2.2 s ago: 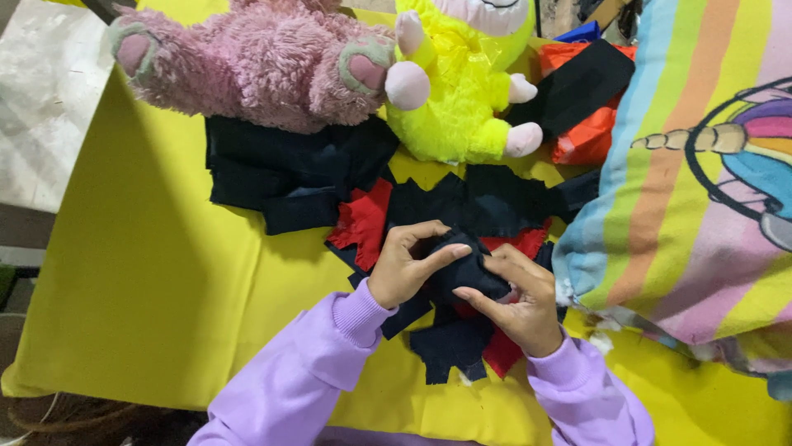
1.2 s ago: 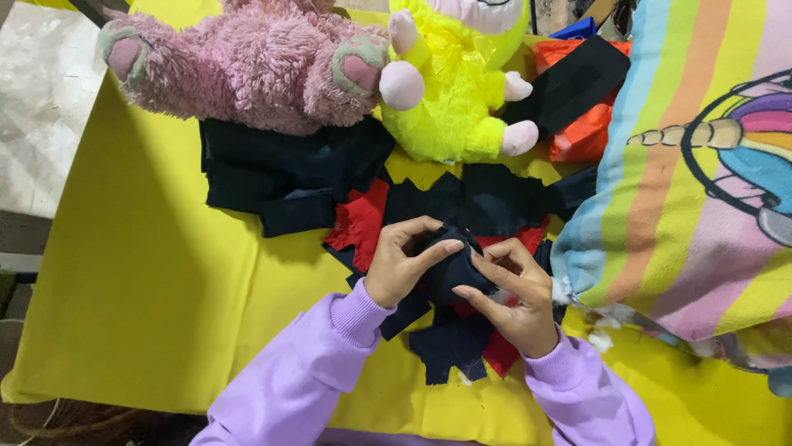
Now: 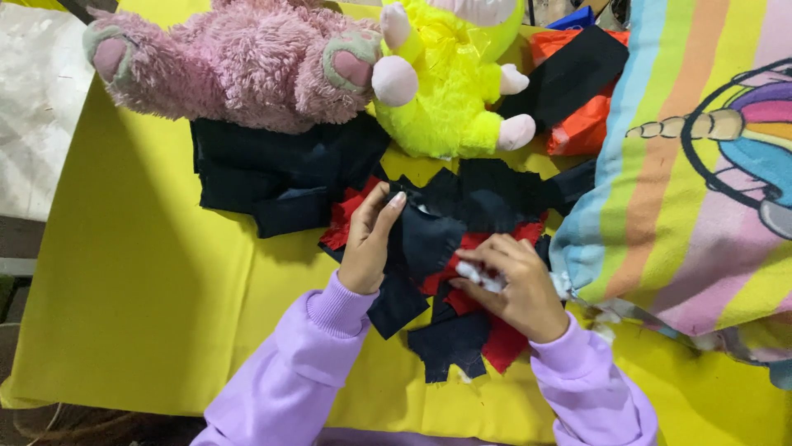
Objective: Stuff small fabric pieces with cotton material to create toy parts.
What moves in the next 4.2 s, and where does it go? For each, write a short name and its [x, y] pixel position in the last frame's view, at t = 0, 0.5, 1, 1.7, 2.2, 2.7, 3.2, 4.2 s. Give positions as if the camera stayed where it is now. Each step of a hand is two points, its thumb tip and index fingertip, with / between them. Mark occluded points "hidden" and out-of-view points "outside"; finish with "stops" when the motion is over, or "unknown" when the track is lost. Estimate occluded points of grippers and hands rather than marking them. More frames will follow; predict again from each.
dark navy fabric toy piece: [427, 242] [440, 260] [438, 280] [461, 254] [473, 244] [467, 261] [476, 254] [474, 252]
white cotton stuffing tuft: [478, 275] [500, 267] [500, 235] [509, 241] [520, 241] [506, 240] [519, 235] [516, 230]
left hand: [397, 193]/[402, 195] [443, 227]/[433, 206] [449, 235]/[434, 208] [425, 218]/[455, 219] [445, 239]/[446, 252] [464, 253]/[461, 254] [474, 272]/[467, 252] [466, 257]/[455, 256]
right hand: [454, 280]/[458, 254] [506, 236]/[515, 241] [495, 249]/[519, 227] [478, 269]/[514, 211] [490, 257]/[526, 205] [480, 264]/[505, 210] [491, 254]/[518, 208] [488, 258]/[518, 211]

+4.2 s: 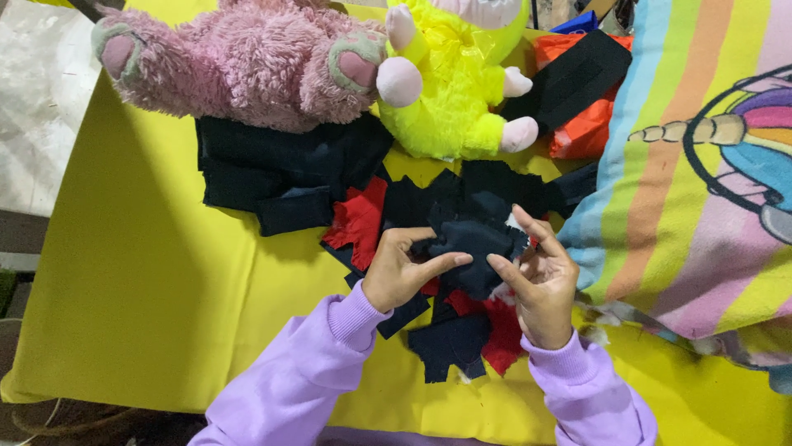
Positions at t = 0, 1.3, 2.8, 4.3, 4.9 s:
dark navy fabric toy piece: [475, 253] [462, 259] [474, 273] [472, 247] [467, 247]
white cotton stuffing tuft: [517, 230] [508, 261] hidden hidden hidden
left hand: [467, 257]/[457, 256] [471, 269]/[454, 265] [474, 277]/[463, 269] [478, 270]/[471, 256] [463, 263]/[455, 222]
right hand: [489, 258]/[520, 212] [482, 258]/[484, 252] [500, 248]/[499, 265] [481, 256]/[482, 261] [470, 254]/[473, 266]

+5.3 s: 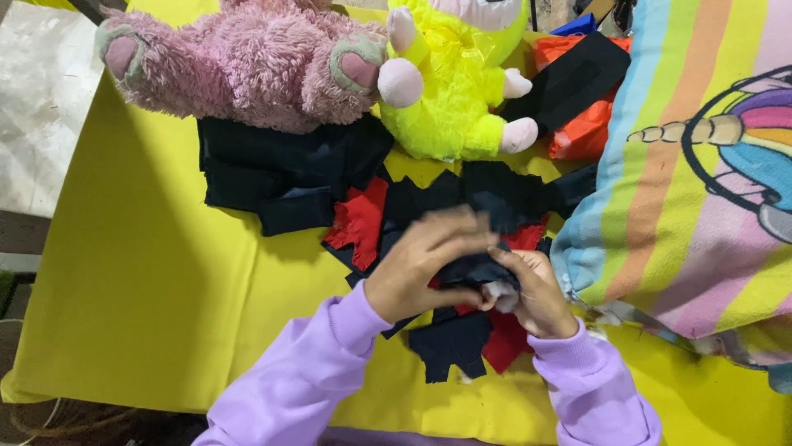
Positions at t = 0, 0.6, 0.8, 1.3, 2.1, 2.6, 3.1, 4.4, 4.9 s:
dark navy fabric toy piece: [475, 266] [471, 268] [472, 270] [457, 279] [441, 278] [452, 273] [459, 264] [461, 264] [459, 298]
white cotton stuffing tuft: [500, 295] [512, 267] [517, 260] hidden hidden hidden hidden [490, 308] [490, 308]
left hand: [485, 302]/[494, 240] [461, 261]/[462, 224] [454, 246]/[459, 214] [453, 249]/[456, 220] [455, 235]/[457, 214] [470, 269]/[466, 255] [463, 264]/[455, 251] [462, 248]/[460, 248] [458, 257]/[460, 262]
right hand: [490, 247]/[492, 277] [509, 242]/[522, 227] [520, 238]/[533, 237] [470, 269]/[473, 239] [458, 275]/[467, 264] [459, 283]/[454, 255] [459, 281]/[472, 252] [477, 265]/[480, 254] [472, 260]/[473, 256]

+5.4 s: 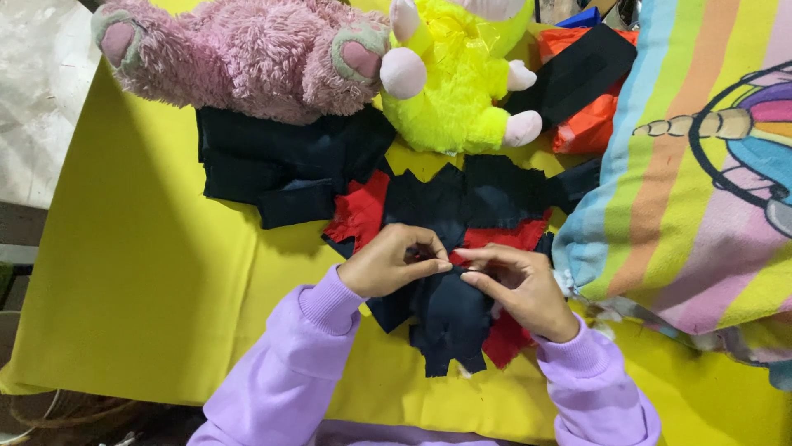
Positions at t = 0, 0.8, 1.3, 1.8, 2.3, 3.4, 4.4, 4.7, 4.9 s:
dark navy fabric toy piece: [452, 310] [464, 255] [459, 259] [462, 257] [441, 207] [276, 238] stops
dark rectangular fabric piece: hidden hidden hidden hidden hidden [418, 237] [447, 226] [451, 240] [448, 235]
left hand: [446, 267]/[448, 265] [461, 266]/[458, 238] [461, 255]/[461, 243] [467, 265]/[466, 243] [420, 201]/[413, 184] [271, 236]/[258, 231] [439, 208]/[414, 191] [443, 235]/[432, 230] [417, 227]/[413, 231]
right hand: [464, 276]/[457, 253] [494, 243]/[492, 246] [483, 250]/[486, 254] [492, 245]/[496, 248] [467, 262]/[469, 255] [483, 249]/[482, 250] [466, 236]/[465, 241] [452, 244]/[453, 248] [475, 233]/[470, 239]

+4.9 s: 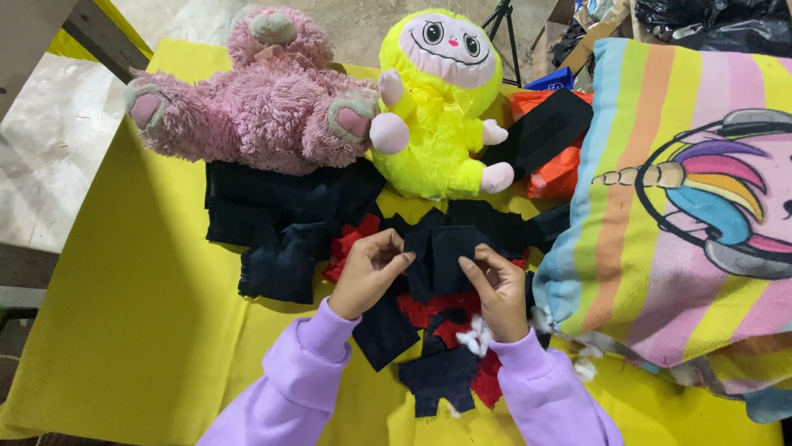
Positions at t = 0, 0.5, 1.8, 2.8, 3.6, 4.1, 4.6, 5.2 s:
dark rectangular fabric piece: [439, 261] [445, 287] [429, 243] [444, 251] [402, 227] [380, 210] [425, 248] [406, 235]
white cotton stuffing tuft: [475, 336] [475, 336] [474, 282] [458, 273] [485, 251] [423, 230] [449, 256] [468, 255]
left hand: [410, 254]/[406, 258] [434, 285]/[441, 278] [415, 257]/[424, 228] [448, 275]/[451, 261] [396, 233]/[399, 233] [369, 220]/[373, 224] [419, 256]/[421, 252] [397, 236]/[401, 234]
right hand: [464, 260]/[460, 265] [455, 267]/[456, 255] [493, 273]/[485, 246] [458, 275]/[468, 258] [535, 256]/[542, 262] [509, 253]/[504, 230] [479, 262]/[470, 248] [492, 260]/[496, 262]

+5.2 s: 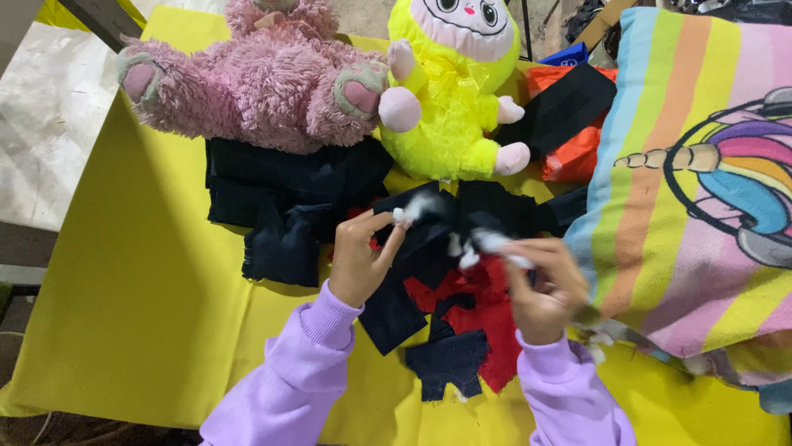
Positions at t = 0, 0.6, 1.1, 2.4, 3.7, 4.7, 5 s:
dark rectangular fabric piece: [415, 223] [443, 226] [456, 240] [467, 241] [475, 267] [453, 249] [449, 249]
white cotton stuffing tuft: [480, 245] [499, 246] [461, 274] [463, 264] [459, 290] hidden hidden
left hand: [406, 224]/[409, 222] [436, 247]/[442, 220] [450, 277]/[462, 221] [455, 278]/[459, 215] [461, 300]/[475, 224] [438, 259]/[450, 195] [437, 254]/[447, 211]
right hand: [504, 250]/[508, 253] [512, 257]/[521, 259] [461, 271]/[458, 273] [461, 262]/[480, 276] [469, 258]/[487, 229] [444, 281]/[456, 240] [455, 277]/[463, 241]

